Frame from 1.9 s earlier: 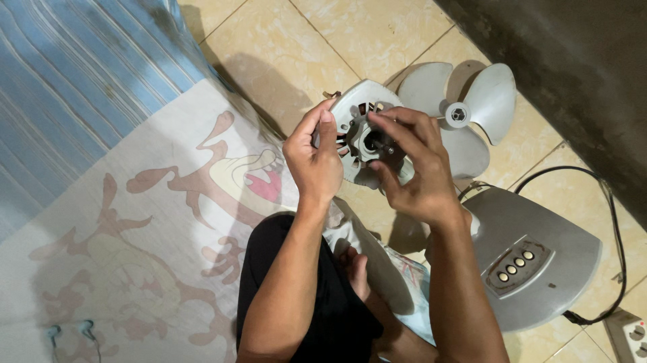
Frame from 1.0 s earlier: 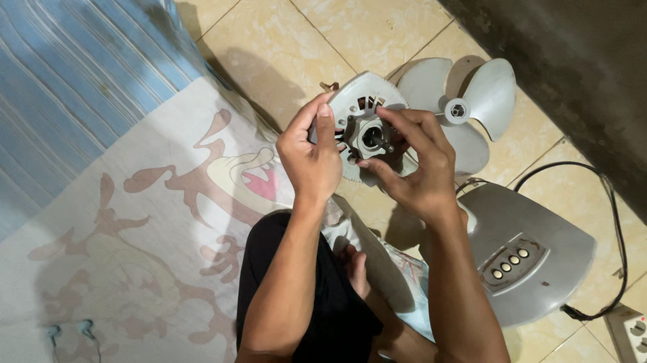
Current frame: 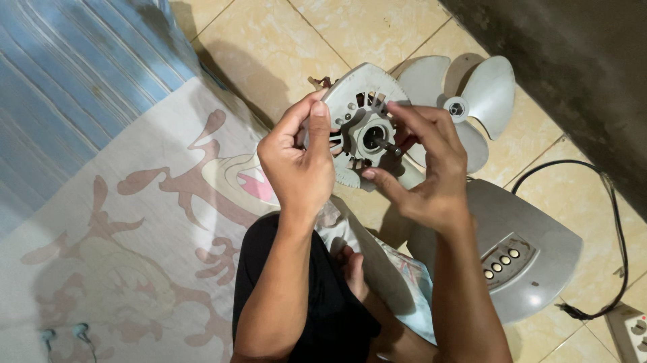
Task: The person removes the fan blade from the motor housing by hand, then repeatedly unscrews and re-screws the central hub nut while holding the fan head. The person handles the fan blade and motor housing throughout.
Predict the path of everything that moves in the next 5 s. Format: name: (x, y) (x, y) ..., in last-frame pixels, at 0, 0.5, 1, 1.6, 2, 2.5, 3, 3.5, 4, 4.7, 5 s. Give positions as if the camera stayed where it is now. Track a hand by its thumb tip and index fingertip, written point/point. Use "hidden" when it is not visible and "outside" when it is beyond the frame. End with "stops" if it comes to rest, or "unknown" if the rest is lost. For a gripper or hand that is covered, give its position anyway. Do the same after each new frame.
right hand: (359, 174)/(391, 103) (367, 173)/(382, 114) (356, 179)/(393, 104) (351, 165)/(391, 118) (361, 178)/(379, 100) (352, 166)/(386, 117) (373, 174)/(368, 117) (356, 174)/(389, 118) (373, 168)/(369, 117) (370, 168)/(387, 98) (371, 168)/(378, 115)

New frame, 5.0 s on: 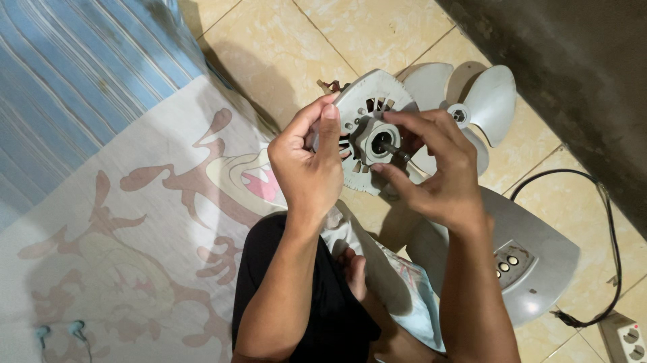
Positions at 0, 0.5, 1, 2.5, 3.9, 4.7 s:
right hand: (378, 171)/(388, 119) (365, 179)/(401, 108) (373, 170)/(389, 119) (372, 179)/(394, 100) (368, 171)/(388, 119) (385, 172)/(372, 123)

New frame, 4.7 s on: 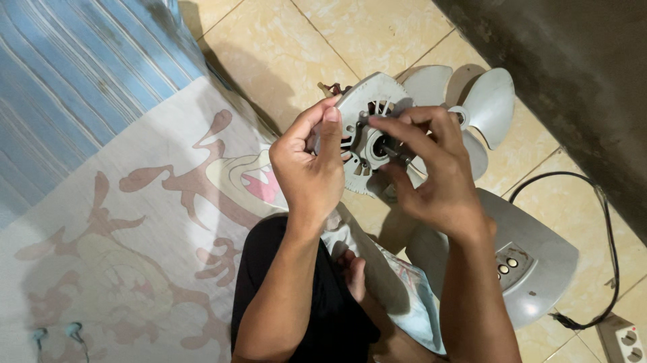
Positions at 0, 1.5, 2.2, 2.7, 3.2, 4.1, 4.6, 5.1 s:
right hand: (386, 172)/(374, 123) (358, 174)/(390, 113) (369, 170)/(393, 120) (379, 174)/(379, 115) (361, 171)/(394, 122) (371, 171)/(391, 120) (371, 187)/(381, 121) (366, 170)/(396, 121)

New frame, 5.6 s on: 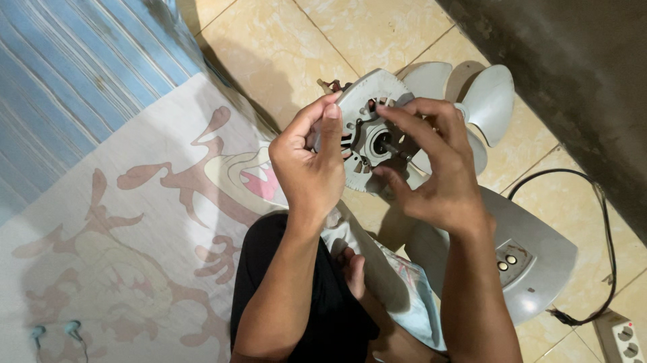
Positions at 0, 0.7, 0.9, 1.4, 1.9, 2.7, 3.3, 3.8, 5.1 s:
right hand: (376, 178)/(383, 118) (364, 177)/(404, 100) (365, 182)/(389, 109) (371, 170)/(395, 119) (381, 173)/(399, 112) (365, 180)/(404, 114) (368, 173)/(395, 124) (375, 176)/(384, 115) (377, 172)/(391, 119)

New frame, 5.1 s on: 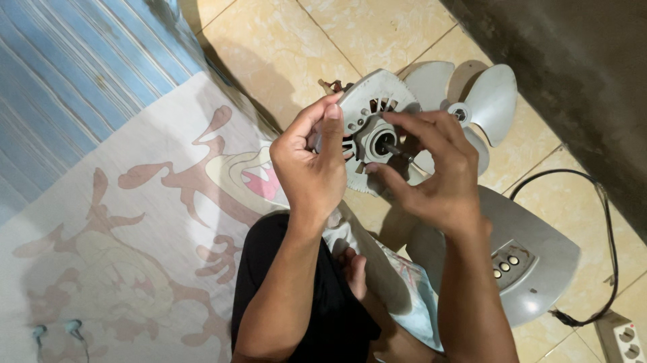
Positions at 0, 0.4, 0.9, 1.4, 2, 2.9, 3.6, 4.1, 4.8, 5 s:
right hand: (376, 171)/(390, 117) (365, 181)/(396, 107) (382, 172)/(384, 119) (364, 177)/(394, 108) (370, 170)/(388, 116) (380, 172)/(382, 120) (365, 181)/(387, 110) (369, 168)/(391, 119) (368, 163)/(396, 122) (367, 163)/(398, 124)

